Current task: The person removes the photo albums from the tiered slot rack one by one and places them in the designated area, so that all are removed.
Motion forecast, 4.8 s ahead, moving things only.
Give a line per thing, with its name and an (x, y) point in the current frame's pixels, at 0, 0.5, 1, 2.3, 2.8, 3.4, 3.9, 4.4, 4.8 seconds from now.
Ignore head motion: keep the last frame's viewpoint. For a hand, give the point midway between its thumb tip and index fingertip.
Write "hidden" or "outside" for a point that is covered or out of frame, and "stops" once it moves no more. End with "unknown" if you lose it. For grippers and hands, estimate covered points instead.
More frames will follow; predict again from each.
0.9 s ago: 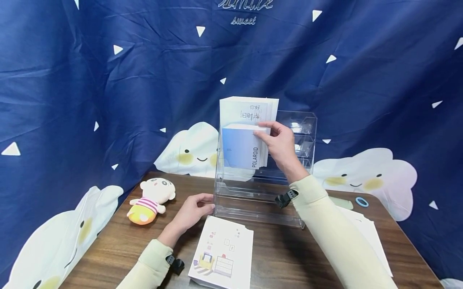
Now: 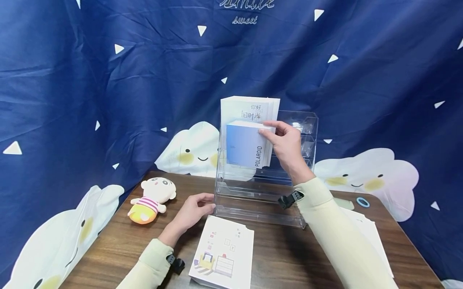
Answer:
blue Polaroid photo album: (249, 145) (252, 144) (255, 150) (261, 176) (271, 190) (282, 213) (284, 234) (286, 251) (284, 255)
right hand: (266, 127) (272, 127) (276, 132) (284, 155) (295, 169) (306, 191) (306, 209) (305, 223) (303, 227)

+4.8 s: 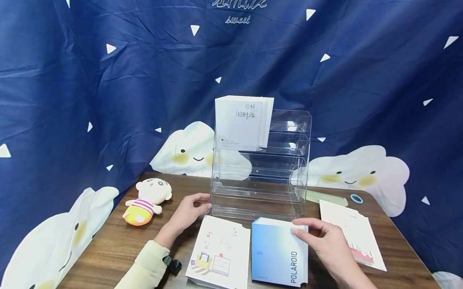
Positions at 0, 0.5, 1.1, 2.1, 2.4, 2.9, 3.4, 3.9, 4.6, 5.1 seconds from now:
blue Polaroid photo album: (280, 253) (279, 260) stops
right hand: (298, 224) (297, 232) (295, 235) (289, 233) (289, 232) (288, 234) (289, 235) (290, 235) (289, 204) (288, 169)

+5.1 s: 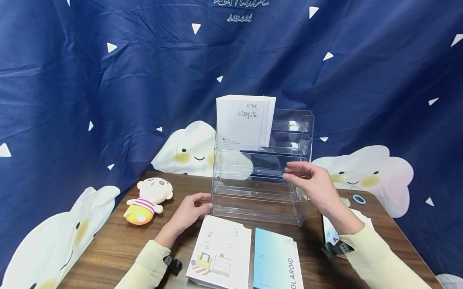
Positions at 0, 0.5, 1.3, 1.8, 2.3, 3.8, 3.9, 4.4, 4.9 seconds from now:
right hand: (290, 169) (285, 144) (279, 114) (270, 110) (267, 106) (263, 101) stops

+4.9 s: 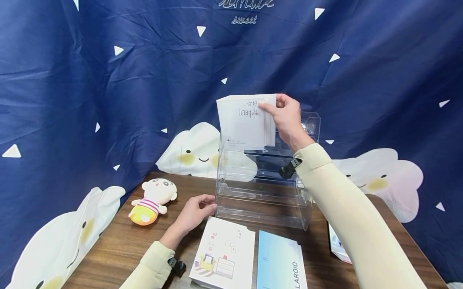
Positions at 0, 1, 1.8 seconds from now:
white photo album with Chinese title: (247, 122) (249, 116) (262, 112)
right hand: (267, 103) (270, 97) (285, 92)

